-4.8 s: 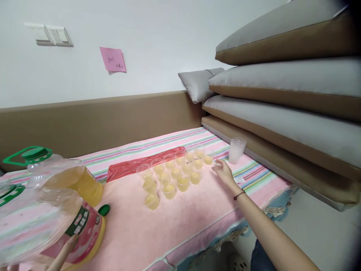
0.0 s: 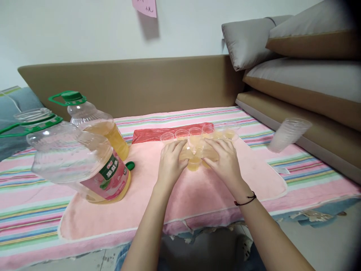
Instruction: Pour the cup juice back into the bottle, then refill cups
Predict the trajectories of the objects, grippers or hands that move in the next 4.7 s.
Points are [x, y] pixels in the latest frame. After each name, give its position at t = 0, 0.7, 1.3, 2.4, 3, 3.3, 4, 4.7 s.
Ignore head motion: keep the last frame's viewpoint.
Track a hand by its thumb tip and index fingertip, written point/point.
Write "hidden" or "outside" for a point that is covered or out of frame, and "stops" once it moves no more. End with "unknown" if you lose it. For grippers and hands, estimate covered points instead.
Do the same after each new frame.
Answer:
clear plastic cup: [207, 151] [206, 151] [206, 151] [222, 143] [218, 142] [218, 142] [217, 143] [226, 141]
clear plastic cup: [185, 151] [185, 151] [185, 151] [181, 150] [179, 150] [179, 151] [179, 151] [196, 144]
left hand: [185, 158]/[187, 141] [184, 158]/[189, 142] [187, 156]/[185, 140] [188, 152]/[179, 138] [186, 153]/[179, 138] [186, 153]/[179, 138] [186, 153]/[179, 138] [199, 152]/[193, 134]
right hand: [205, 155]/[204, 140] [205, 155]/[200, 141] [204, 154]/[202, 140] [222, 147]/[223, 132] [224, 148]/[210, 140] [224, 147]/[209, 141] [224, 147]/[210, 140] [223, 146]/[229, 132]

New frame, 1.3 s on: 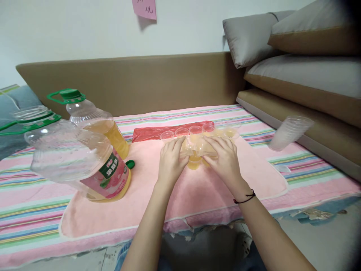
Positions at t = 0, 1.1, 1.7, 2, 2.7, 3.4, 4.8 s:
clear plastic cup: [206, 149] [223, 142] [219, 140] [219, 141] [218, 142] [227, 139] [267, 133]
clear plastic cup: [185, 150] [181, 148] [180, 149] [180, 149] [179, 150] [196, 142] [217, 138]
left hand: [187, 155]/[186, 138] [188, 151]/[179, 136] [187, 152]/[179, 136] [187, 152]/[179, 136] [187, 152]/[179, 136] [200, 150]/[193, 132] [215, 137]/[226, 136]
right hand: [205, 153]/[203, 138] [222, 145]/[224, 130] [225, 147]/[210, 138] [224, 145]/[210, 139] [225, 146]/[210, 138] [223, 145]/[230, 130] [257, 136]/[271, 122]

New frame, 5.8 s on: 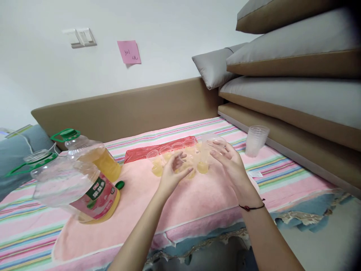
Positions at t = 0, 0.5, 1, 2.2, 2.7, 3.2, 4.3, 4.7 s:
clear plastic cup: [217, 150] [195, 163] [187, 177] [201, 171] [275, 138] [279, 121] [270, 149] [272, 147]
clear plastic cup: [182, 163] [183, 176] [178, 183] [193, 178] [270, 140] [276, 124] [267, 151] [269, 149]
left hand: [192, 168]/[183, 153] [197, 182]/[187, 165] [193, 187]/[184, 169] [193, 177]/[189, 168] [210, 209]/[214, 203] stops
right hand: [209, 151]/[214, 144] [203, 168]/[195, 145] [193, 178]/[192, 149] [209, 166]/[211, 147] [278, 136]/[301, 120] [277, 118]/[295, 94] [269, 150]/[278, 133] [269, 151]/[282, 129]

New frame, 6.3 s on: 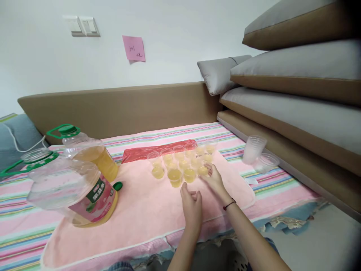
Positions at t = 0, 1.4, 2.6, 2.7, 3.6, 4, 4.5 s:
clear plastic cup: [203, 169] [220, 172] [216, 174] [214, 175] [213, 175] [211, 175] [210, 175]
clear plastic cup: [190, 175] [197, 178] [203, 186] stops
left hand: [196, 191]/[186, 182] [202, 177]/[193, 172] [207, 191]/[198, 183] stops
right hand: [200, 173]/[206, 163] [218, 173]/[224, 164] [220, 179]/[215, 166] [220, 179]/[214, 167] [220, 179]/[211, 166] [218, 177]/[206, 170] [215, 175]/[203, 172]

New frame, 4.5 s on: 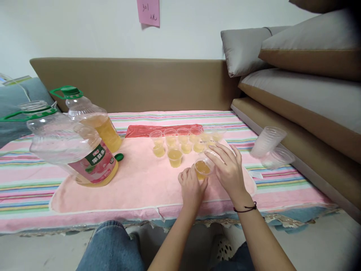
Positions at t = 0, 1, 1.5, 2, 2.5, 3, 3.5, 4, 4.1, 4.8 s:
clear plastic cup: [211, 159] [213, 159] [216, 160] [216, 162] [210, 160] [211, 157] [212, 159] [217, 161] [218, 161] [302, 142]
right hand: [216, 160]/[203, 154] [220, 160]/[208, 152] [224, 160]/[213, 152] [222, 160]/[214, 150] [215, 159]/[204, 154] [217, 158]/[204, 152] [220, 160]/[209, 150] [224, 162]/[217, 150] [224, 163]/[218, 150] [297, 145]/[306, 141]

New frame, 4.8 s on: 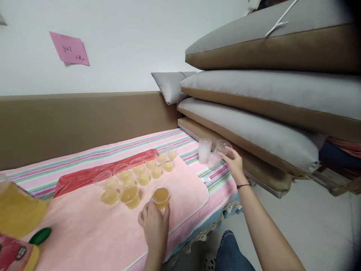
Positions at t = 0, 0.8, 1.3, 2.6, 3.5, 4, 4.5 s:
clear plastic cup: [222, 149] [216, 159] [216, 160] stops
clear plastic cup: [161, 198] [161, 198] [161, 199] [161, 201] [148, 220] [134, 228] [136, 227]
clear plastic cup: [169, 164] [169, 164] [169, 164] [169, 164] [174, 181] [159, 200] [156, 201]
left hand: [164, 204]/[157, 202] [165, 204]/[157, 203] [165, 204]/[157, 202] [166, 204]/[151, 196] [157, 220]/[146, 206] [143, 232]/[133, 215] [145, 229]/[135, 213]
right hand: [220, 153]/[224, 148] [215, 158]/[220, 146] [216, 161]/[218, 147] [176, 173]/[179, 165] [166, 186]/[173, 171] [151, 214]/[151, 195] [153, 214]/[145, 200]

